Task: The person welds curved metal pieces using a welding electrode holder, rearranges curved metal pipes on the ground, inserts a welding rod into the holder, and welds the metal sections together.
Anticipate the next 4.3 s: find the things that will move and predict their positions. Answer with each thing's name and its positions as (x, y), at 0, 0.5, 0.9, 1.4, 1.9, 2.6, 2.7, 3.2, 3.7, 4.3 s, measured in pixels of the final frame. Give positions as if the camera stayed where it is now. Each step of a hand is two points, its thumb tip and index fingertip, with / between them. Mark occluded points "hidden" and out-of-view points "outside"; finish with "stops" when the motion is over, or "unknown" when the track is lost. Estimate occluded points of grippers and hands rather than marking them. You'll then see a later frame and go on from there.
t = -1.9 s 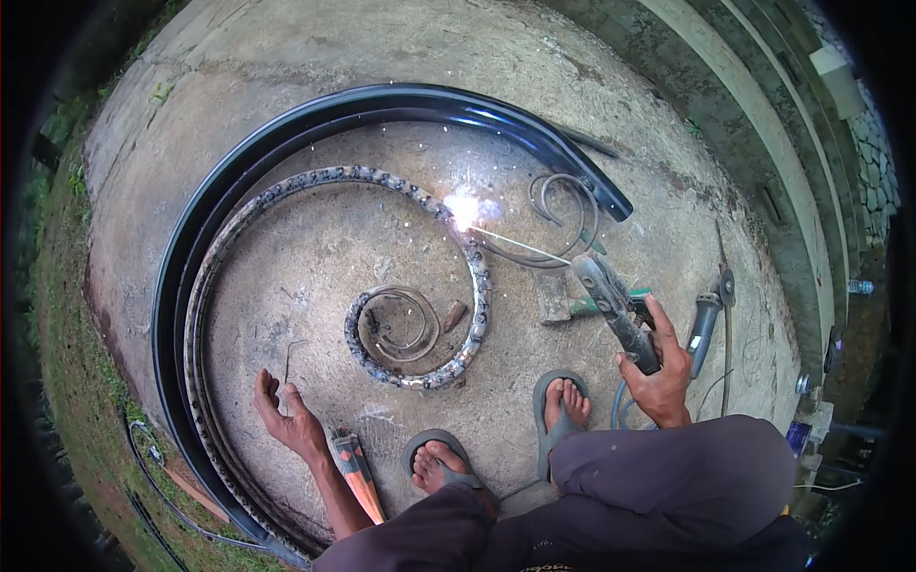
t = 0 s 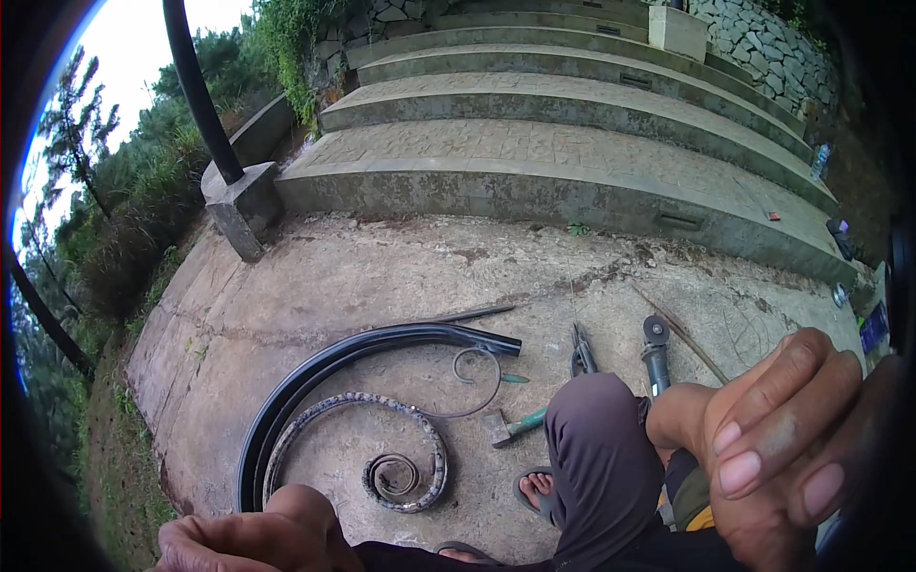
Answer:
black sunglasses: hidden (389, 412) (383, 393) (396, 488) (373, 413) (486, 535) (484, 535) (497, 539) outside outside
right hand: (756, 518)/(877, 341) (501, 397)/(515, 351) (454, 342)/(458, 324) (521, 473)/(533, 411) (420, 377)/(430, 358) (498, 500)/(450, 498) (502, 508)/(457, 507) (520, 495)/(493, 476) outside outside

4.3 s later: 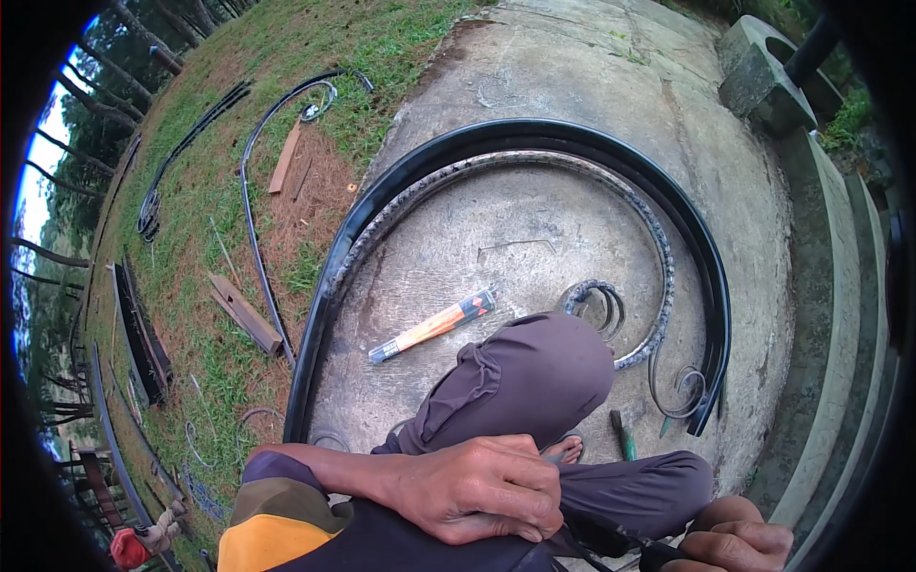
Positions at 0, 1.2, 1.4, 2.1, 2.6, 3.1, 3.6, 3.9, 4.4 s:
left hand: (542, 546)/(557, 538) (637, 403)/(644, 398) (644, 397)/(646, 382) unknown
right hand: outside (712, 346)/(722, 316) (716, 355)/(718, 305) (697, 551)/(708, 519) (813, 264)/(783, 241) outside/(508, 533) (734, 445)/(725, 422) outside (748, 560)/(747, 548)

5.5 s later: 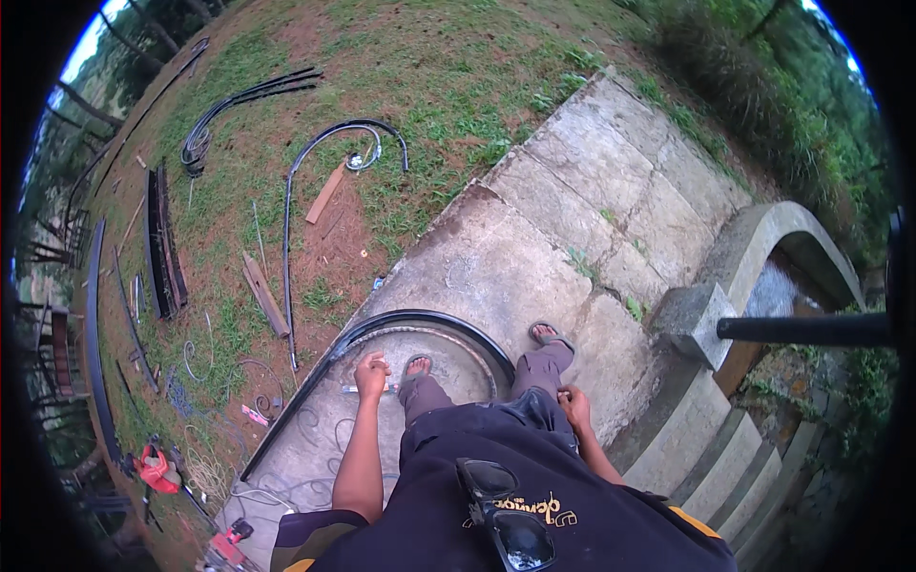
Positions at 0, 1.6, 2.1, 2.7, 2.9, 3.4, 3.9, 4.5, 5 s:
curved black pipe frame with scroll: (408, 316) (408, 316) (408, 316) (408, 316) (408, 316) (501, 343) (512, 354) (522, 412) (494, 442)
left hand: (380, 362)/(383, 355) (609, 417)/(604, 417) (590, 444)/(586, 441) (570, 465)/(569, 463) (563, 454)/(562, 453) (513, 433)/(516, 440) (515, 444)/(514, 446) (494, 496)/(487, 503) (411, 531)/(404, 532)
right hand: (559, 393)/(560, 388) (599, 351)/(590, 344) (583, 357)/(575, 350) (593, 415)/(589, 410) (604, 405)/(602, 398) (580, 429)/(576, 425) (572, 423)/(565, 418) (545, 425)/(520, 425) (498, 435)/(475, 429)

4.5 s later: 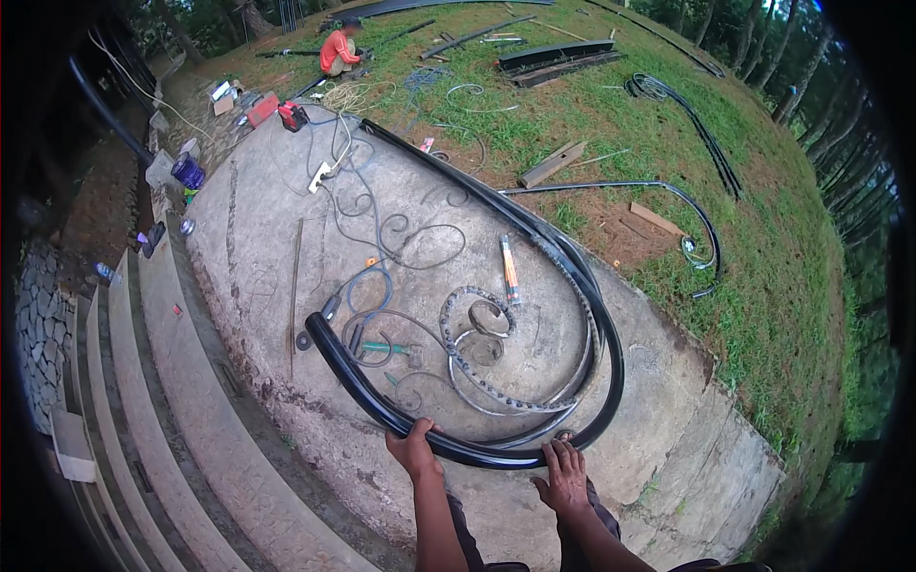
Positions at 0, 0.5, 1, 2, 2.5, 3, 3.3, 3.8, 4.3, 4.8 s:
curved black pipe frame with scroll: (580, 440) (652, 385) (708, 311) (746, 203) (723, 243) (719, 248) (712, 276) (654, 358) (604, 390) (570, 405)
left hand: (429, 419)/(406, 409) (496, 246)/(460, 244) (612, 183)/(578, 189) (702, 117)/(682, 122) (679, 307)/(687, 313) (684, 290)/(684, 291) (674, 317)/(669, 320) (611, 392)/(600, 400) (575, 414)/(566, 424) (603, 448)/(595, 451)
right hand: (537, 478)/(545, 444) (611, 403)/(634, 363) (665, 336)/(678, 302) (717, 229)/(724, 213) (722, 196)/(726, 185) (723, 187)/(725, 187) (717, 214)/(718, 215) (672, 314)/(670, 313) (634, 355)/(633, 355) (629, 363)/(630, 362)

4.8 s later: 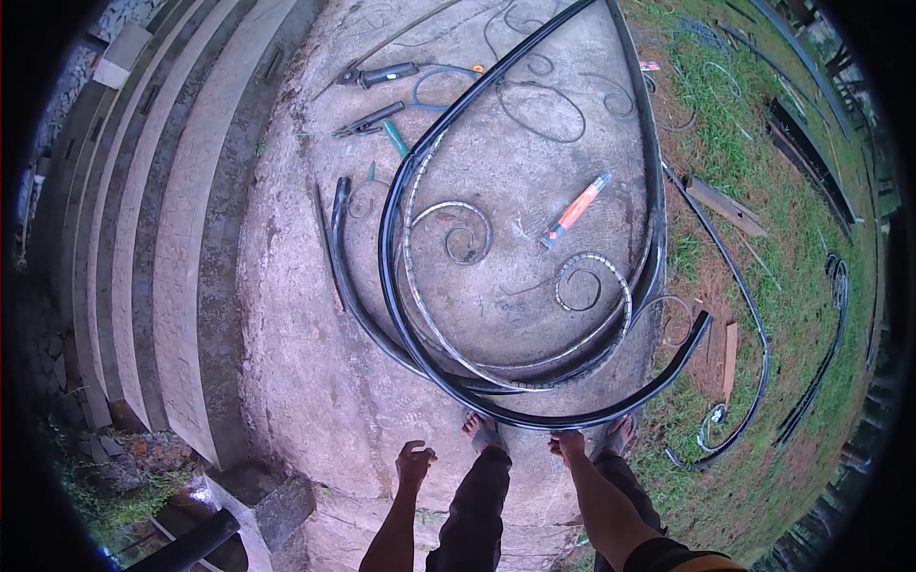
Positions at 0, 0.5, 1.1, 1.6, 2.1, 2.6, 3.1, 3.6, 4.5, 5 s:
left hand: (432, 451)/(427, 442) (416, 484)/(414, 479) (359, 441)/(364, 436) (399, 304)/(399, 304) (379, 129)/(380, 150) (460, 117)/(466, 153) (452, 84)/(469, 115) (434, 29)/(451, 61) (545, 47)/(549, 81) unknown
right hand: (553, 430)/(557, 430) (666, 397)/(680, 373) (611, 470)/(626, 443) (652, 274)/(650, 261) (561, 18)/(556, 16) (467, 0)/(471, 4) (412, 16)/(409, 24) outside (530, 13)/(530, 17) (528, 21)/(530, 26)

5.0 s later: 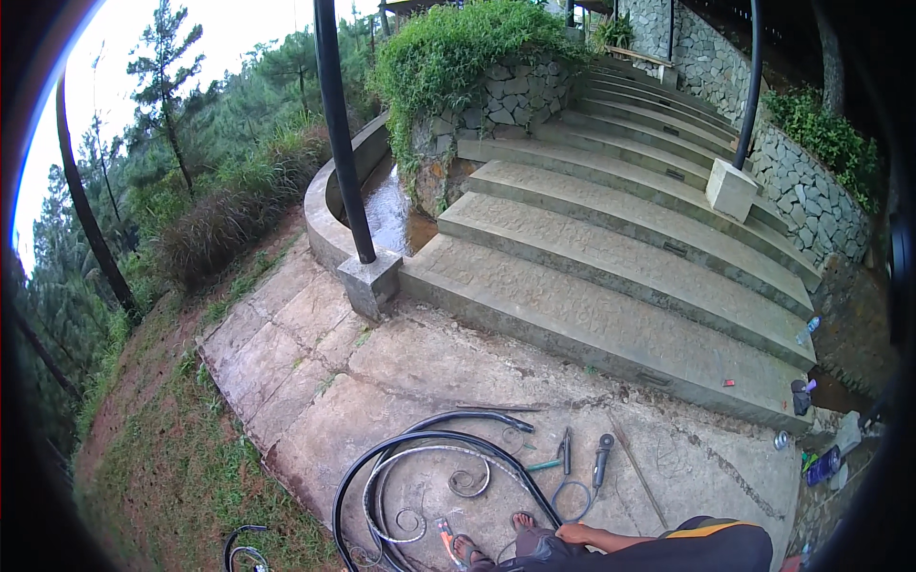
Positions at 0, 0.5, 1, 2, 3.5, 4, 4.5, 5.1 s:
right hand: (556, 540)/(557, 543) (564, 541)/(570, 542) (562, 535)/(572, 535) (510, 491)/(517, 490) (575, 489)/(581, 486) (591, 502)/(596, 500) (579, 452)/(587, 448) (581, 441)/(589, 444)

